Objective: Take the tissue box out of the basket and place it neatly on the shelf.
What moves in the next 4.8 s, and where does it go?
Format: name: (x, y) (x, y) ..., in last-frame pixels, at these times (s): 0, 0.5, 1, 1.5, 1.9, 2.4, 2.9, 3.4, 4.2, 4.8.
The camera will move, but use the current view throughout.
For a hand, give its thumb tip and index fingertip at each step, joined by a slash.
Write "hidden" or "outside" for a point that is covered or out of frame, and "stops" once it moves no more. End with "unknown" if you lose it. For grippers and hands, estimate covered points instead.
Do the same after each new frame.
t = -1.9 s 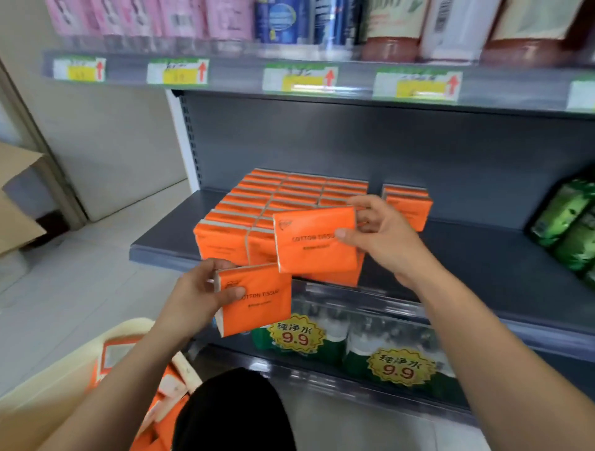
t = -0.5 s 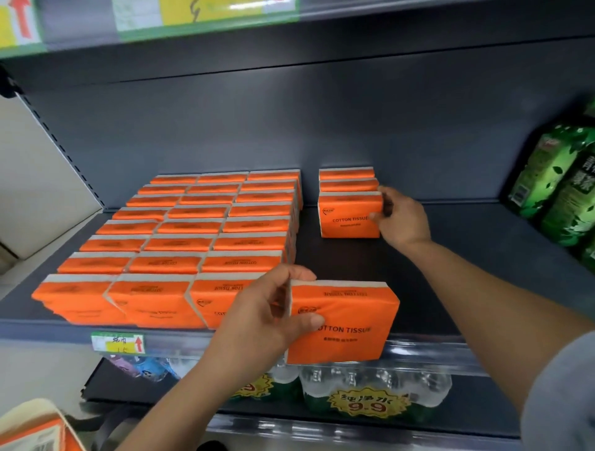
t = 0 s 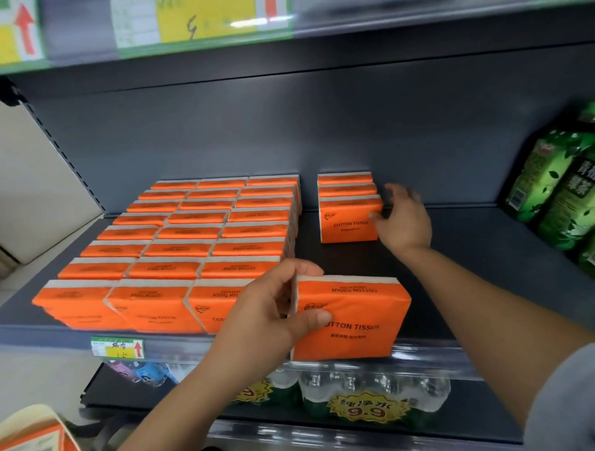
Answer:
orange tissue pack: (350, 219) (347, 203) stops
orange tissue pack: (348, 318) (342, 265) (356, 246) (351, 234) stops
orange tissue pack: (39, 441) (39, 441) (39, 441) (39, 441) (39, 441) (39, 441) (39, 441) (39, 441) (39, 441) outside
left hand: (336, 317)/(324, 283) (322, 261)/(315, 231) (296, 289)/(286, 233) (296, 288)/(288, 232) (296, 287)/(288, 232) (297, 289)/(287, 232) (282, 313)/(270, 252) (141, 420)/(137, 351) outside outside
right hand: (373, 210)/(386, 185) (360, 263)/(350, 231) (372, 243)/(368, 216) (371, 228)/(366, 204) (369, 230)/(364, 205) (367, 234)/(364, 203) (363, 286)/(379, 232) (281, 417)/(288, 349) outside/(46, 448) outside

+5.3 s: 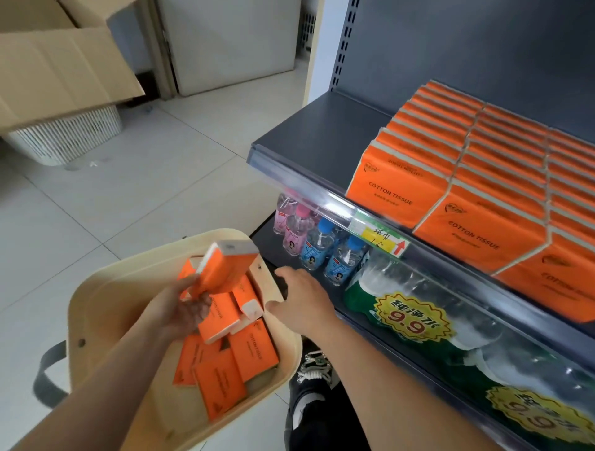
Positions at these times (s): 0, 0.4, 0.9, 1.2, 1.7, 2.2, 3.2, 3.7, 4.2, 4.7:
orange tissue pack: (223, 268) (248, 277) (266, 273) (267, 308) (280, 321) (280, 325) (346, 287) outside outside outside
orange tissue pack: (219, 317) (219, 317) (219, 317) (219, 317) (229, 311) (231, 327) (315, 325) outside outside outside
left hand: (210, 276)/(206, 280) (242, 304)/(253, 309) (252, 295)/(258, 277) (240, 294)/(247, 279) (239, 331)/(211, 291) (227, 334)/(225, 298) (283, 298)/(276, 265) (537, 340)/(515, 285) outside outside
right hand: (265, 301)/(274, 270) (251, 301)/(260, 276) (259, 286)/(296, 238) (266, 303)/(279, 263) (282, 306)/(290, 289) (285, 313)/(287, 289) (380, 297)/(391, 254) outside outside outside

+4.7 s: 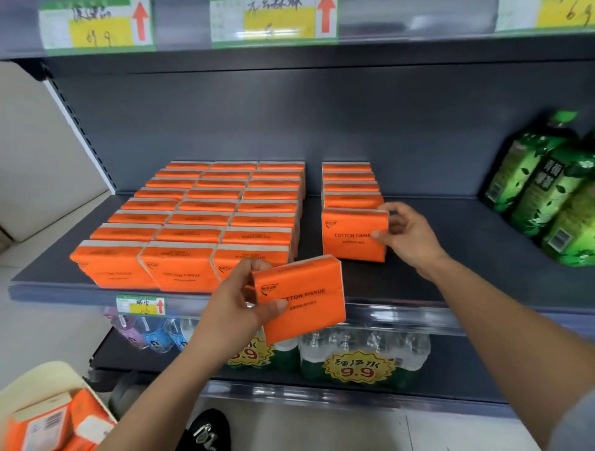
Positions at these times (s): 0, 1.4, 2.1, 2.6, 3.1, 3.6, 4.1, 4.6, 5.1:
orange tissue pack: (354, 234) (355, 212) stops
orange tissue pack: (299, 299) (362, 250) (361, 243) (360, 235) stops
left hand: (289, 302)/(274, 276) (296, 283)/(292, 228) (293, 279)/(289, 225) (210, 347)/(207, 289) outside/(59, 409) outside outside outside outside/(15, 446)
right hand: (371, 233)/(375, 211) (375, 248)/(382, 224) (373, 247)/(384, 214) (309, 332)/(313, 300) (145, 404)/(153, 365) outside/(74, 419) outside/(74, 446) outside/(78, 450) outside/(41, 419)

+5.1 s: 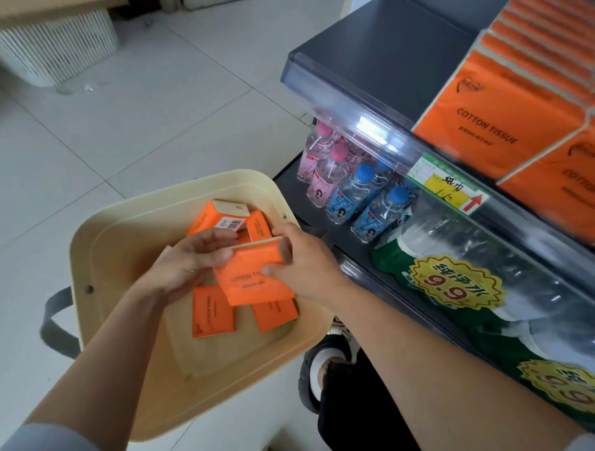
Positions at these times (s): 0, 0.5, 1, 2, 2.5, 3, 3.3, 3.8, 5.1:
orange tissue pack: (254, 272) (272, 268) (269, 266) outside outside outside outside outside outside
orange tissue pack: (213, 311) (220, 302) (224, 293) (454, 279) outside outside outside outside outside
left hand: (243, 255)/(239, 240) (231, 320)/(217, 323) (222, 298)/(217, 301) (420, 255)/(414, 216) outside outside outside outside outside
right hand: (261, 268)/(269, 232) (273, 266)/(290, 245) (271, 262)/(285, 241) outside outside outside outside outside outside

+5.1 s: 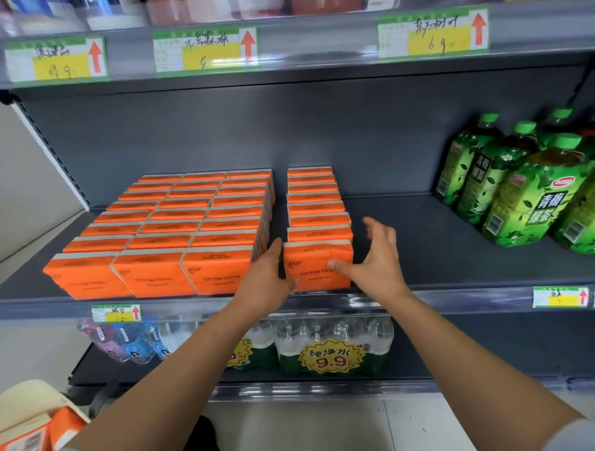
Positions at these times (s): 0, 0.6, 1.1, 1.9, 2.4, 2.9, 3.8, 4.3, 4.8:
orange tissue pack: (26, 437) (26, 437) (26, 437) (26, 437) (26, 437) (26, 437) (56, 448) (67, 401) (89, 419)
left hand: (296, 277)/(276, 233) (291, 268)/(286, 233) (278, 303)/(275, 260) (45, 436)/(53, 398) outside outside/(53, 444) outside (29, 439)/(26, 439) outside
right hand: (328, 261)/(362, 217) (319, 271)/(332, 230) (330, 297)/(365, 246) (169, 400)/(174, 353) (60, 437)/(71, 393) outside/(52, 422) outside/(43, 406) (19, 417)/(36, 394) (51, 414)/(62, 390)

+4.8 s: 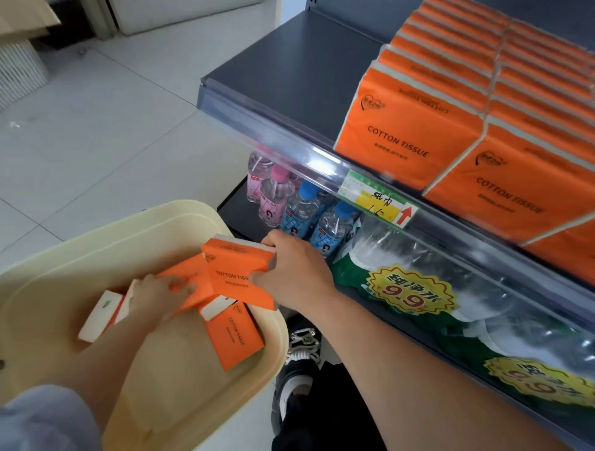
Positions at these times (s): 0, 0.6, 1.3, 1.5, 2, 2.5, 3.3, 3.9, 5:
orange tissue pack: (240, 272) (243, 278) (347, 262) (469, 284) outside outside outside outside outside
orange tissue pack: (186, 282) (194, 279) (252, 270) (349, 277) outside outside outside outside outside
left hand: (192, 286)/(181, 284) (201, 288)/(181, 286) (244, 274)/(228, 248) (341, 283)/(321, 232) outside outside outside outside outside
right hand: (251, 272)/(258, 246) (252, 269)/(260, 243) (397, 284)/(420, 230) outside unknown

